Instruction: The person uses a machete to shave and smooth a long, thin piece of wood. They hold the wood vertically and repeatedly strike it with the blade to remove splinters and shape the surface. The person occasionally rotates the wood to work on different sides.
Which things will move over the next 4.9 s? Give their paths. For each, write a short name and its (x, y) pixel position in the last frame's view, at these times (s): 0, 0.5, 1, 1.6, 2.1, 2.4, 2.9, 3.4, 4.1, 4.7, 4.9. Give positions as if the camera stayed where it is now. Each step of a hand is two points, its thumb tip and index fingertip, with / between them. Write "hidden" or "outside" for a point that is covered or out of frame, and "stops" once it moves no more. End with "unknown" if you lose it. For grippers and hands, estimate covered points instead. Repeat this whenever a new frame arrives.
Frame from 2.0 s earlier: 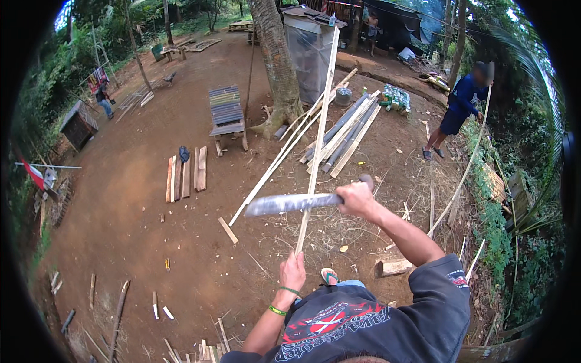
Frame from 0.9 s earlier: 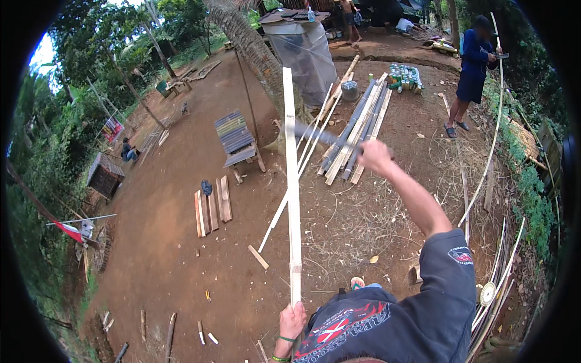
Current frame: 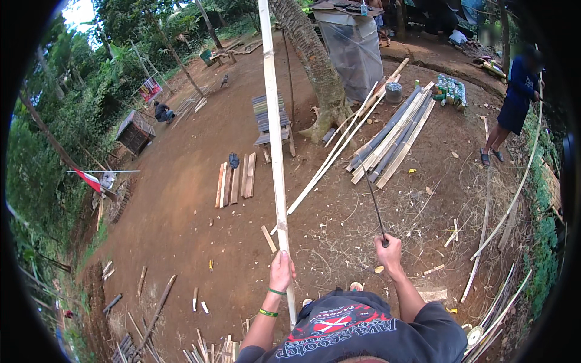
machete: (376, 207) (286, 236) (304, 160) (302, 229) hidden hidden hidden hidden hidden (332, 337) (321, 329)
long thin bamboo strip: (278, 172) (288, 172) (307, 194) (312, 204) (306, 194) (279, 168) (283, 121) (289, 96) (306, 102) (289, 101) (281, 106)
left hand: (284, 252)/(292, 262) (278, 251)/(282, 266) (277, 255)/(277, 269) (270, 267)/(266, 281) (262, 271)/(263, 284) (256, 251)/(258, 263) (256, 228)/(261, 237) (265, 235)/(267, 238) (274, 241)/(277, 242) (268, 239)/(272, 244) (263, 235)/(267, 241)
right hand: (377, 239)/(380, 245) (321, 238)/(325, 231) (335, 201)/(337, 203) (345, 227)/(346, 226) (425, 263)/(428, 267) outside outside outside outside (309, 352)/(312, 355) (301, 347)/(304, 350)

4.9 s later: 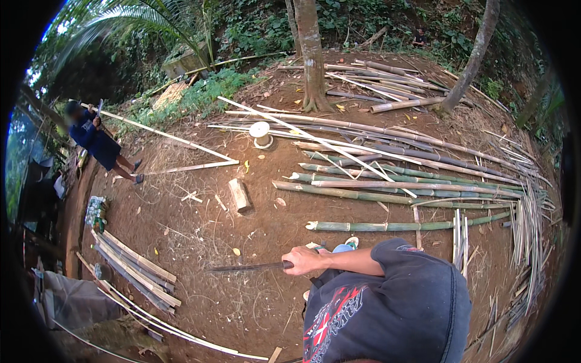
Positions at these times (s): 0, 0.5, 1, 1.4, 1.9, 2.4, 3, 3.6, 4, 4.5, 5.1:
machete: (256, 267) (256, 269) (239, 284) (226, 307) (231, 341) (207, 323) (240, 328) (214, 318) (234, 324) (150, 307) (176, 306)
long thin bamboo strip: (102, 350) outside outside outside outside (165, 350) (173, 322) (171, 322) (162, 317) (192, 314) (205, 310)
left hand: (232, 362)/(239, 357) (254, 357)/(257, 352) (259, 361)/(264, 354) (262, 361)/(273, 360) outside (262, 342)/(273, 339) (243, 319)/(257, 318) (238, 315)/(258, 313) (238, 316)/(256, 315) (261, 306)/(279, 305) (278, 305)/(295, 303)
right hand: (288, 270)/(292, 265) (287, 273)/(292, 267) (274, 288)/(279, 280) (265, 302)/(266, 294) (256, 322)/(256, 313) (228, 296)/(227, 287) (225, 294)/(219, 289) (197, 281)/(190, 277) (210, 285)/(207, 282) (165, 266)/(168, 264) (182, 262)/(185, 259)

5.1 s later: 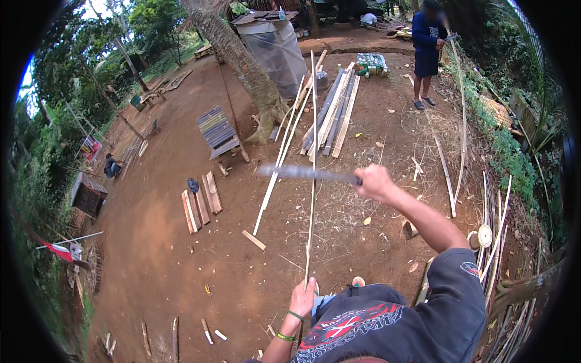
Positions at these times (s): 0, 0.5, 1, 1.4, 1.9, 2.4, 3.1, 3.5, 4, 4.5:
machete: (314, 174) (375, 120) (314, 241) (355, 145) (412, 96) (368, 199) (314, 246) (331, 167) (317, 254) (372, 145)
long thin bamboo strip: (312, 204) (319, 212) (325, 186) (329, 187) (307, 201) (307, 194) (319, 185) (324, 199) (311, 192) (305, 200)
left hand: (313, 276)/(312, 290) (309, 296)/(309, 304) (314, 267)/(312, 276) (318, 279)/(317, 286) (302, 299)/(300, 305) (308, 276)/(309, 283) (313, 268)/(318, 277) (316, 282)/(321, 294) (307, 282)/(311, 294) (303, 295)/(308, 307)
right hand: (360, 181)/(363, 185) (391, 143)/(394, 147) (358, 235)/(361, 232) (392, 174)/(397, 180) (419, 126)/(422, 131) (368, 234)/(373, 242) (349, 256)/(357, 250) (373, 184)/(380, 188) (349, 246)/(353, 240) (396, 181)/(398, 184)

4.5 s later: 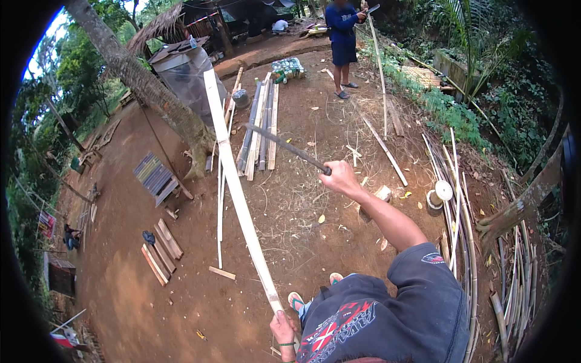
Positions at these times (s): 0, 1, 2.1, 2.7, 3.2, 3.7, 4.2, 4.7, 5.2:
machete: (290, 149) (379, 256) (371, 254) (373, 255) (375, 255) (359, 239) (340, 226) (323, 206) (256, 253)
long thin bamboo strip: (245, 222) (233, 215) (231, 206) (229, 206) (227, 208) (224, 207) (222, 201) (230, 206) (239, 195)
left hand: (278, 311)/(289, 320) (274, 308)/(286, 314) (272, 302)/(284, 308) (270, 300)/(281, 306) (267, 299)/(279, 305) (266, 298)/(276, 303) (260, 292)/(270, 298) (257, 280)/(267, 286) (262, 274)/(275, 284)
right hand: (324, 175)/(328, 177) (388, 270)/(394, 269) (382, 270)/(388, 269) (382, 273)/(388, 272) (385, 272)/(390, 272) (369, 259)/(374, 260) (350, 247)/(356, 249) (335, 233)/(343, 237) (293, 249)/(297, 242)

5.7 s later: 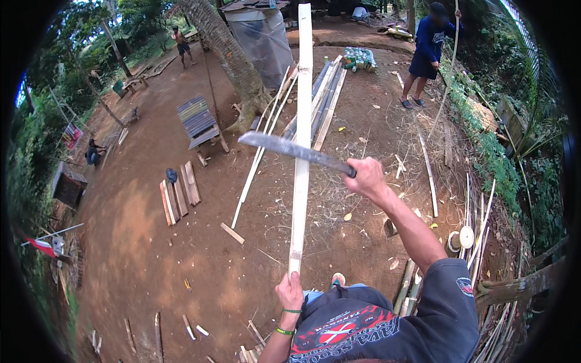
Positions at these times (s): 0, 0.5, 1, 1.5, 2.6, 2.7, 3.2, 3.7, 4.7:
machete: (301, 152) (298, 236) (303, 231) (352, 107) (297, 175) (350, 78) (285, 232) (293, 228) (332, 107)
long thin bamboo strip: (300, 191) (303, 185) (302, 187) (290, 199) (293, 212) (308, 214) (294, 185) (294, 191) (292, 201)
left hand: (295, 273)/(297, 283) (296, 269)/(299, 280) (297, 273)/(303, 285) (290, 281)/(298, 290) (288, 290)/(295, 305) (294, 297)/(300, 310) (290, 261)/(298, 270) (294, 262)/(299, 273) (293, 283)/(298, 293)
right hand: (347, 175)/(354, 177) (339, 229)/(343, 221) (341, 223)/(347, 219) (373, 143)/(377, 146) (343, 176)/(346, 174) (374, 113)/(374, 112) (327, 239)/(333, 235) (331, 223)/(337, 217) (365, 137)/(368, 139)

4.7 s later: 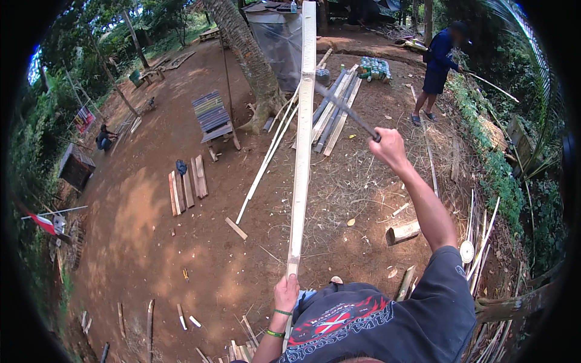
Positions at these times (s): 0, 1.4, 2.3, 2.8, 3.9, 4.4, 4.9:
machete: (345, 109) (327, 129) (304, 192) (307, 175) (342, 193) (322, 196) (318, 204)
long thin bamboo strip: (300, 195) (321, 203) (303, 195) (297, 200) hidden (29, 128) (203, 188)
left hand: (292, 274)/(297, 285) (304, 279)/(299, 282) (292, 274)/(298, 287) (284, 277)/(292, 290) unknown
right hand: (373, 139)/(376, 142) (367, 155)/(369, 159) (344, 188)/(345, 187) (346, 167)/(348, 165) (351, 223)/(354, 228) (329, 226)/(333, 230) (326, 240)/(333, 244)

